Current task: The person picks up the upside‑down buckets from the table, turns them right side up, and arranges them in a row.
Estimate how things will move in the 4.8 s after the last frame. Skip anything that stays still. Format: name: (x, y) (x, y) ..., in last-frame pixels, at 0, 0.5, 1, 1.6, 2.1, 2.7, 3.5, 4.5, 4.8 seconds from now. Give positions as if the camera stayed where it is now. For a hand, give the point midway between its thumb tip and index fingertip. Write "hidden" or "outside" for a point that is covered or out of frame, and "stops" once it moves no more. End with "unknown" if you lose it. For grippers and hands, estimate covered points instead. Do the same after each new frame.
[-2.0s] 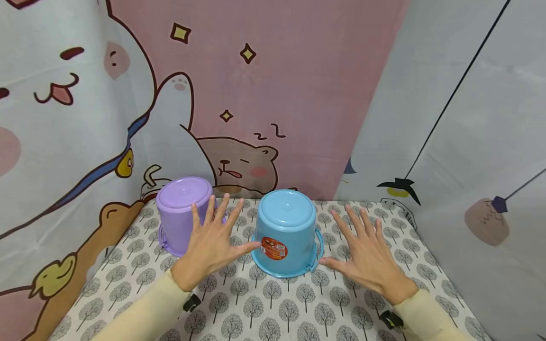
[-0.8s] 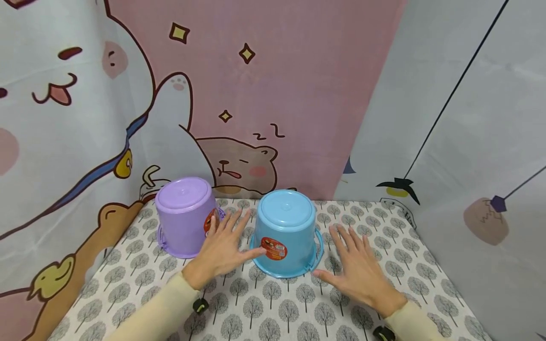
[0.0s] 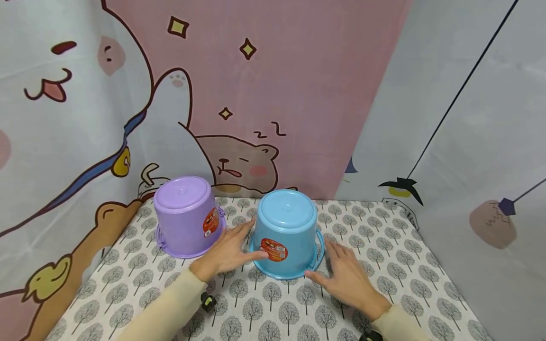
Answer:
blue plastic bucket: (287, 234) (287, 234) (289, 233) (288, 228) (288, 227) (290, 223) (294, 216) (296, 203) (295, 202)
left hand: (267, 234) (272, 238) (272, 237) (271, 232) (271, 232) (268, 229) (265, 225) (259, 221) (258, 221)
right hand: (323, 254) (317, 260) (319, 259) (319, 257) (321, 254) (325, 256) (329, 248) (335, 242) (336, 241)

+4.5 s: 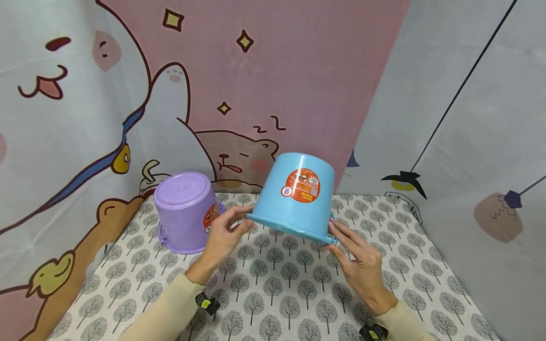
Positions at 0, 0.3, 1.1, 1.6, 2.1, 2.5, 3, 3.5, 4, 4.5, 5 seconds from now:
blue plastic bucket: (295, 199) (294, 198) (290, 200) (290, 204) (290, 210) (291, 208) (303, 203) (318, 203) (333, 204) (340, 206) (340, 207)
left hand: (259, 217) (258, 217) (254, 214) (253, 217) (254, 216) (256, 214) (269, 206) (288, 199) (304, 198) (312, 196) (311, 199)
right hand: (335, 238) (336, 236) (336, 229) (334, 230) (335, 228) (335, 223) (349, 216) (363, 209) (376, 206) (383, 203) (382, 202)

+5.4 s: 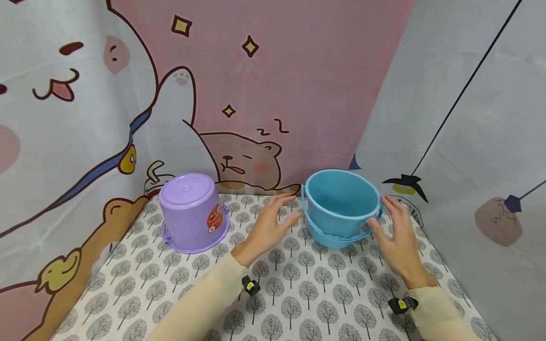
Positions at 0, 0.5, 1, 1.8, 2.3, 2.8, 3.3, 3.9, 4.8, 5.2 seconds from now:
left hand: (303, 205) (283, 208) (265, 207) (231, 208) (203, 216) (182, 227) (171, 229) (175, 239) (187, 229) (187, 228)
right hand: (382, 208) (359, 211) (333, 212) (287, 217) (270, 213) (259, 212) (249, 212) (239, 218) (226, 221) (227, 220)

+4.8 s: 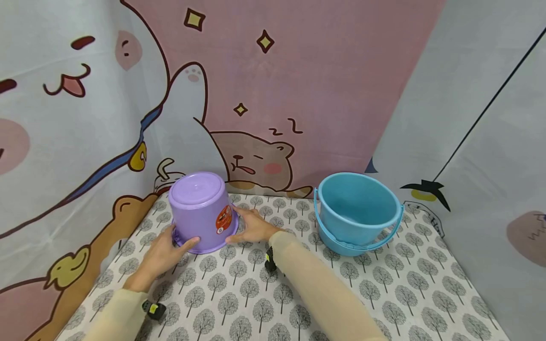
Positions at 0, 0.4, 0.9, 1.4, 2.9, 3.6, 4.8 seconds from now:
purple plastic bucket: (202, 213) (205, 212) (207, 212) (209, 208) (220, 197) (230, 194) (240, 206)
left hand: (195, 229) (195, 229) (195, 228) (191, 223) (193, 231) (199, 229) (206, 224)
right hand: (234, 222) (235, 221) (240, 223) (241, 224) (264, 219) (276, 218) (286, 218)

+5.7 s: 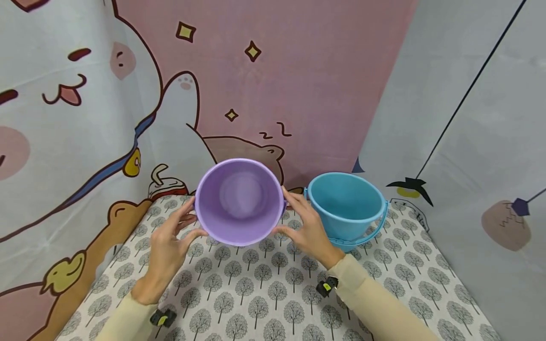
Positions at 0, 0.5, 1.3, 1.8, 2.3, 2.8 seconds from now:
purple plastic bucket: (240, 203) (243, 200) (245, 202) (246, 207) (249, 210) (249, 211)
left hand: (205, 217) (209, 214) (211, 211) (213, 210) (217, 209) (219, 208)

